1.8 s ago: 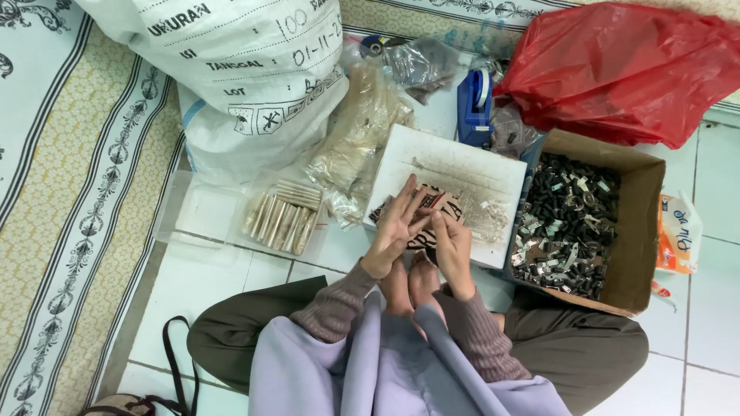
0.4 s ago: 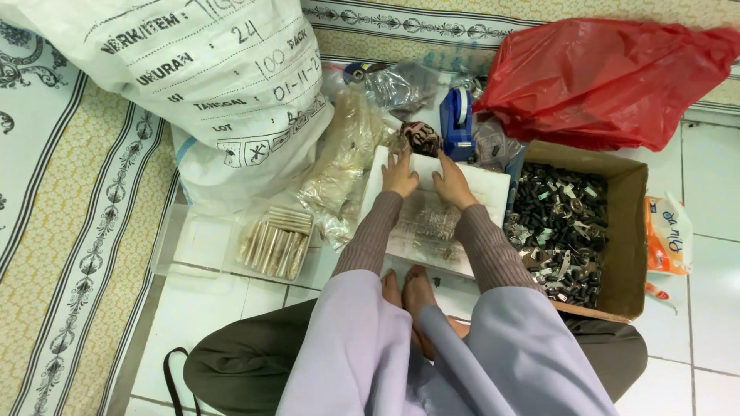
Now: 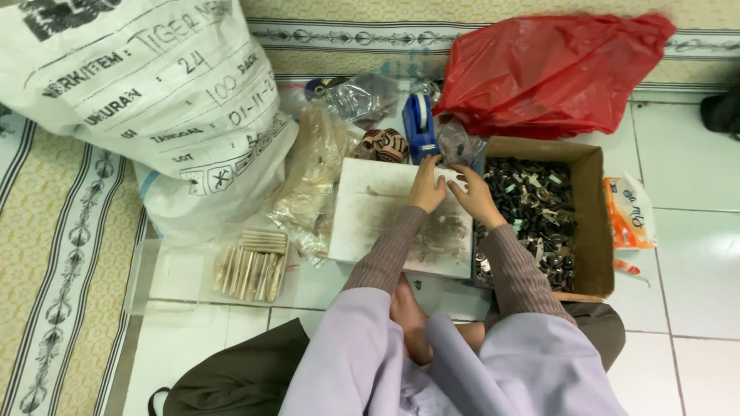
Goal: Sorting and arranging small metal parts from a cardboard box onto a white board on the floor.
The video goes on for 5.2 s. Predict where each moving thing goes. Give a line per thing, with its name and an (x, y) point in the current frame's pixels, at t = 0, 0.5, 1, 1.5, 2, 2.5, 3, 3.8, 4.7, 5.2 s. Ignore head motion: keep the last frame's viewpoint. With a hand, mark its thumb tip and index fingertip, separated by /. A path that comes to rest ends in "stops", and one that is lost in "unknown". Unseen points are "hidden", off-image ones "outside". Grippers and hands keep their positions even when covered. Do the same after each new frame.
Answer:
small metal clip with pale green tab: hidden hidden hidden hidden hidden hidden hidden (508, 234) (517, 226) (528, 229)
left hand: (442, 178)/(439, 157) (511, 244)/(513, 220) (492, 263)/(498, 244) (481, 258)/(478, 255) (501, 250)/(507, 223) (490, 247)/(494, 240) (495, 254)/(493, 245) (512, 236)/(508, 233) (521, 226)/(516, 221) (523, 233)/(521, 222)
right hand: (447, 181)/(452, 165) (519, 251)/(536, 233) (511, 266)/(525, 249) (504, 268)/(507, 265) (505, 263)/(519, 232) (517, 254)/(511, 240) (507, 259)/(511, 239) (528, 232)/(526, 228) (552, 224)/(547, 220) (535, 228)/(532, 226)

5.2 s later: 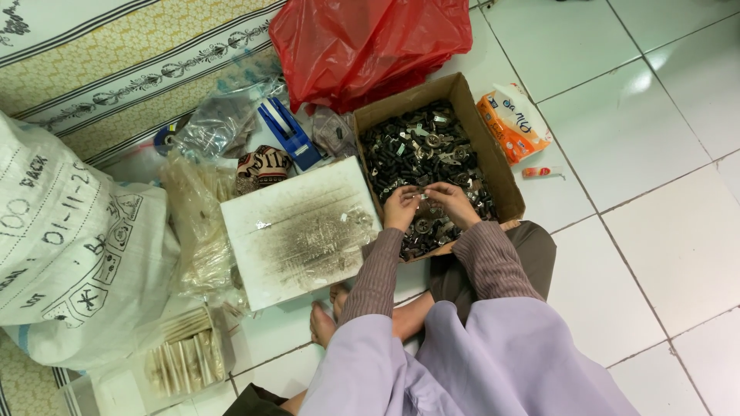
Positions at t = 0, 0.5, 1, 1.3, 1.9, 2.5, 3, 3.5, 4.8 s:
small metal clip with pale green tab: (421, 192) (422, 190) (412, 195) (353, 214) (334, 215) stops
left hand: (420, 197)/(415, 187) (427, 197)/(420, 190) (409, 200)/(409, 196) (343, 221)/(343, 216) (326, 227)/(322, 217) (322, 227)/(316, 222) (320, 228)/(310, 217) (395, 201)/(398, 189) (411, 221)/(409, 212)
right hand: (423, 190)/(421, 189) (424, 191)/(422, 187) (414, 200)/(412, 193) (354, 217)/(352, 216) (335, 227)/(326, 219) (331, 225)/(329, 215) (337, 210)/(334, 201) (418, 206)/(419, 195) (413, 223)/(412, 211)

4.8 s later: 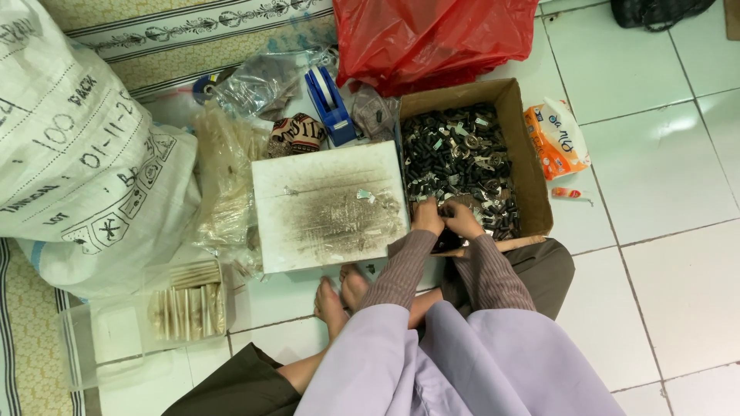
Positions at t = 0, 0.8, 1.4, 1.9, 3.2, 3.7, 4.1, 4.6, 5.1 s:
small metal clip with pale green tab: (364, 195) (364, 195) (364, 195) (364, 195) hidden hidden (344, 199) (347, 200) (344, 193)
small metal clip with pale green tab: hidden (442, 189) (449, 190) (450, 187) (371, 195) (344, 199) (366, 194) (370, 194) (367, 188)
left hand: (436, 217)/(435, 207) (440, 189)/(438, 188) (441, 191)/(441, 188) (448, 195)/(446, 186) (361, 201)/(362, 195) (332, 208)/(331, 203) (342, 211)/(325, 195) (342, 208)/(336, 197) (326, 204)/(316, 193)
right hand: (438, 219)/(438, 207) (456, 190)/(458, 186) (455, 188)/(454, 188) (454, 190)/(457, 185) (372, 203)/(372, 197) (342, 210)/(336, 208) (365, 200)/(362, 187) (361, 202)/(359, 192) (401, 191)/(406, 182)

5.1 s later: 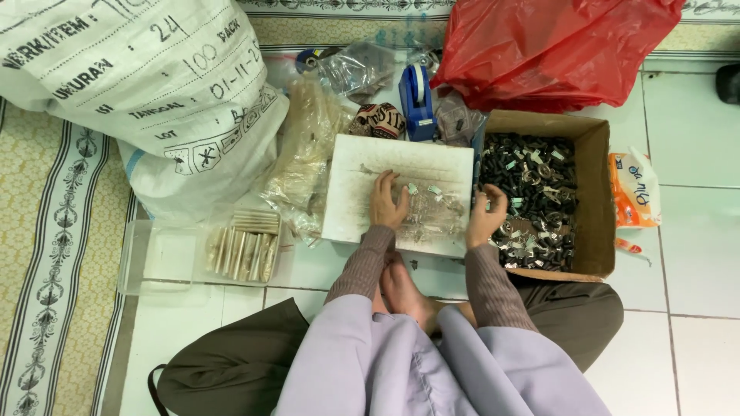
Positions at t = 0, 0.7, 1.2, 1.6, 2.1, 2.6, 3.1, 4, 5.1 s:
left hand: (405, 187)/(398, 175) (490, 233)/(492, 222) (487, 231)/(485, 233) (487, 228)/(485, 224) (490, 231)/(487, 233) (489, 232)/(486, 233) (487, 242)/(491, 233) (524, 205)/(523, 198) (520, 198)/(519, 197)
right hand: (479, 193)/(487, 186) (492, 231)/(509, 214) (500, 230)/(510, 218) (508, 227)/(510, 222) (494, 241)/(502, 229) (501, 252)/(497, 234) (500, 237)/(500, 226) (523, 204)/(529, 199) (529, 198)/(526, 195)

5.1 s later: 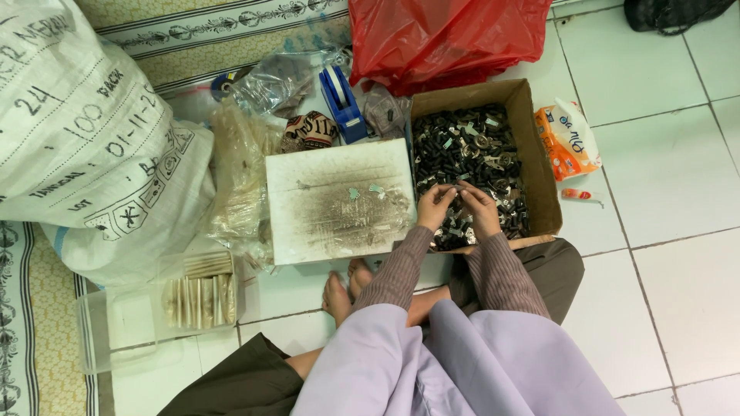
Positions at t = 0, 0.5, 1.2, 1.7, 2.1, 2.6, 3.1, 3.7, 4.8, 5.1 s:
small metal clip with pale green tab: (354, 193) (354, 193) (354, 193) (332, 204) (330, 205) (336, 203) (334, 195) stops
small metal clip with pale green tab: (457, 187) (458, 191) (454, 191) (381, 190) (380, 190) (381, 193) (383, 186) stops
left hand: (456, 190)/(456, 188) (459, 197)/(458, 183) (453, 195)/(448, 192) (333, 206)/(327, 204) (330, 203)/(315, 193) (332, 207)/(328, 202) (320, 212)/(310, 199) (466, 225)/(469, 211) (450, 227)/(448, 226) (458, 212)/(446, 209)
right hand: (460, 190)/(458, 188) (459, 194)/(458, 195) (455, 198)/(452, 197) (366, 222)/(366, 200) (356, 223)/(361, 200) (362, 216)/(369, 195) (383, 207)/(385, 194) (462, 217)/(461, 212) (454, 233)/(451, 219) (453, 203)/(455, 193)

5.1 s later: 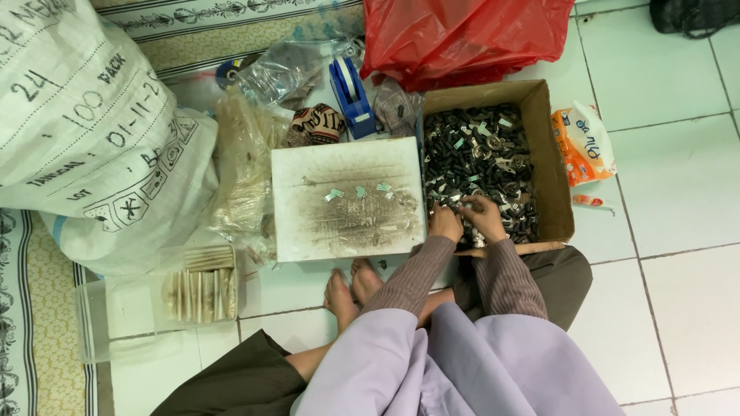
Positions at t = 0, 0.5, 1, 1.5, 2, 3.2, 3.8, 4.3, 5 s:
small metal clip with pale green tab: hidden (459, 195) (460, 189) (464, 191) (467, 193) (385, 216) (388, 214) stops
left hand: (460, 217)/(447, 213) (460, 195)/(457, 193) (462, 191)/(460, 187) (461, 196)/(460, 189) (465, 195)/(464, 194) (395, 217)/(386, 216) (387, 220)/(384, 213) (388, 220)/(385, 211) (428, 211)/(429, 204)
right hand: (455, 208)/(458, 198) (474, 195)/(479, 181) (473, 199)/(480, 175) (472, 194)/(474, 189) (467, 195)/(470, 189) (438, 202)/(439, 197) (393, 217)/(392, 215) (400, 222)/(393, 210) (492, 198)/(488, 192)

